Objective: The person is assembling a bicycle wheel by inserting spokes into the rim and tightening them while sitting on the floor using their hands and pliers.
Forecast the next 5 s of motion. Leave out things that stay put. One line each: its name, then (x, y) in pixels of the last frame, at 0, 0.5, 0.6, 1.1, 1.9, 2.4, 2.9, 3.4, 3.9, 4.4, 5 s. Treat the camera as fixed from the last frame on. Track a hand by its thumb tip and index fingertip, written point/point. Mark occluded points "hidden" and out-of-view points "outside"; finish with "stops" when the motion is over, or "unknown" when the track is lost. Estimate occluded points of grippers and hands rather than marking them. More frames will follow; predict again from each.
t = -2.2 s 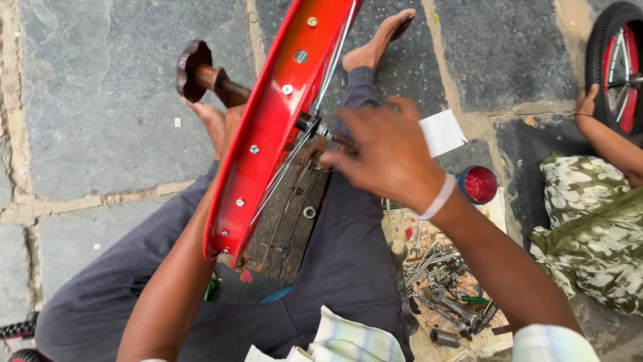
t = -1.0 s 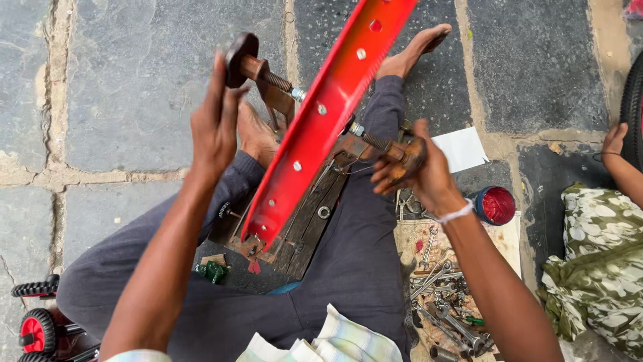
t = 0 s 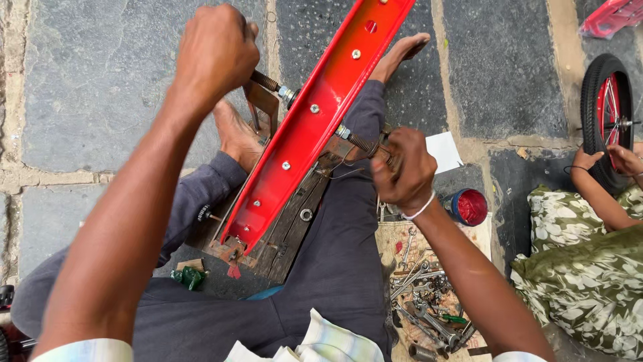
red spoked bicycle wheel rim: (313, 111) (313, 111) (313, 111) (313, 111) (313, 111) (313, 111) (313, 111) (298, 105) (286, 99) stops
wood-based truing stand with screw knobs: (281, 221) (282, 215) (284, 216) (278, 222) (275, 215) (284, 202) (278, 212) (277, 205) (273, 202) (279, 203) (272, 208)
left hand: (257, 24)/(238, 37) (225, 24)/(233, 19) (225, 25)/(233, 20) (239, 20)/(235, 21) (241, 14)/(232, 24) outside/(227, 11) (222, 8)/(229, 7) (221, 7)/(230, 22) outside/(216, 7) (226, 3)/(229, 25) (222, 7)/(228, 23)
right hand: (382, 146)/(393, 136) (384, 137)/(392, 127) (392, 120)/(386, 130) (391, 129)/(387, 133) (388, 121)/(382, 131) (391, 108)/(374, 123) (391, 120)/(385, 128) (361, 104)/(369, 64) (372, 171)/(387, 148) (393, 119)/(385, 133) (370, 137)/(384, 121)

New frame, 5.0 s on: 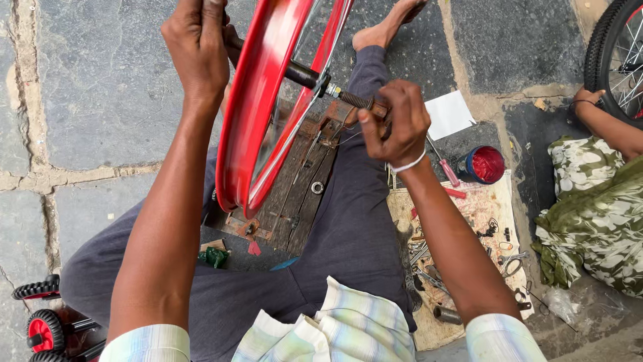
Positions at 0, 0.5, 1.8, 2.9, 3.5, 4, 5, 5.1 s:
red spoked bicycle wheel rim: (281, 75) (281, 75) (308, 68) (362, 64) (340, 71) (288, 66) (365, 76) (369, 76)
wood-based truing stand with screw knobs: (286, 191) (272, 175) stops
left hand: outside/(223, 6) (189, 58)/(194, 40) (269, 208)/(242, 194) (296, 208)/(276, 178) (302, 209)/(283, 171) (289, 189)/(281, 176) (340, 219)/(313, 187) (348, 218)/(321, 187)
right hand: (370, 105)/(385, 89) (399, 129)/(373, 140) (309, 199)/(315, 188) (555, 299)/(544, 250) (463, 46)/(449, 55) (405, 15)/(387, 25) (362, 151)/(364, 152) (362, 152)/(362, 153)

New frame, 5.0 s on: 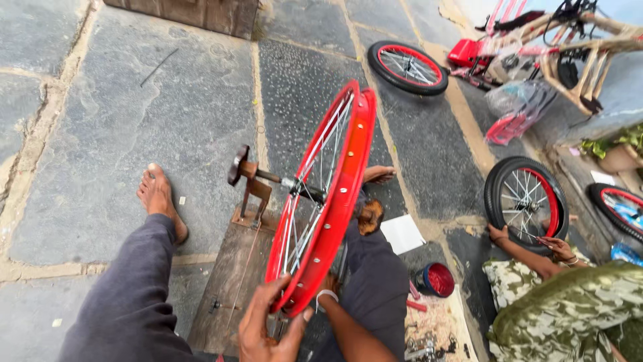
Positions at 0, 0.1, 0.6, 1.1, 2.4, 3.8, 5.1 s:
pink-handled pliers: hidden hidden (353, 281) (483, 122) (408, 87) (434, 65) (425, 71)
left hand: (305, 313)/(284, 281) (313, 312)/(291, 281) (303, 299)/(288, 274) (289, 293)/(295, 290) (292, 298)/(299, 298) (288, 291)/(295, 296) (300, 288)/(299, 293)
right hand: (317, 266)/(318, 268) (317, 267)/(317, 269) (354, 277)/(354, 277) (507, 124)/(498, 102) (449, 32)/(502, 10) (522, 17)/(540, 20) (462, 33)/(449, 3)

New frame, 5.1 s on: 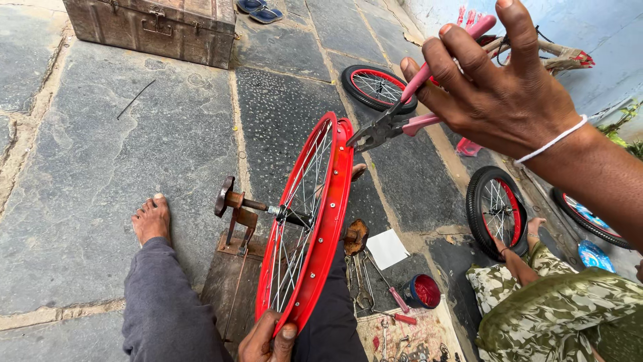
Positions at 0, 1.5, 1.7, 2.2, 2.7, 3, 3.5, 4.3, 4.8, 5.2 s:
red spoked bicycle wheel rim: (306, 221) (294, 217) (293, 216) (285, 236) (285, 236) (295, 226) (306, 221) (307, 231) (300, 228) (292, 228)
pink-handled pliers: (402, 116) (384, 128) (383, 124) (497, 100) (399, 280) (405, 289) (386, 323) (384, 337) (403, 296) (405, 323)
left hand: (290, 322)/(287, 325) (279, 311)/(275, 316) (277, 313)/(273, 317) outside/(291, 342) (345, 360)/(310, 307) (300, 327)/(269, 295) (283, 340)/(265, 323) (307, 327)/(280, 301) (302, 334)/(261, 298) (279, 349)/(251, 328)
right hand: (431, 84)/(419, 59) (427, 112)/(443, 105) (429, 104)/(453, 105) (456, 124)/(464, 128) (397, 286)/(389, 288) (409, 288)/(405, 305) (383, 315)/(385, 337) (380, 331)/(377, 343) (421, 350)/(414, 323) outside/(432, 358)

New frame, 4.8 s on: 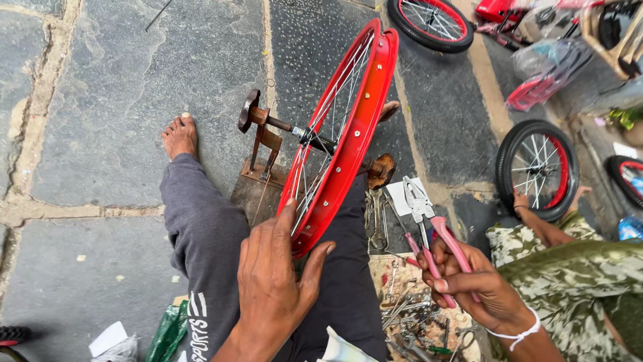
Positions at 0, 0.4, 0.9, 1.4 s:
red spoked bicycle wheel rim: (338, 143) (327, 145) (327, 147) (320, 146)
pink-handled pliers: (430, 233) (429, 257) (394, 285) (324, 311)
left hand: (326, 246)/(290, 205) (301, 258)/(277, 233) (302, 250)/(279, 226) (278, 131)/(279, 129)
right hand: (440, 284)/(437, 261) (449, 313)/(451, 293) (404, 319)/(375, 290) outside/(286, 354)

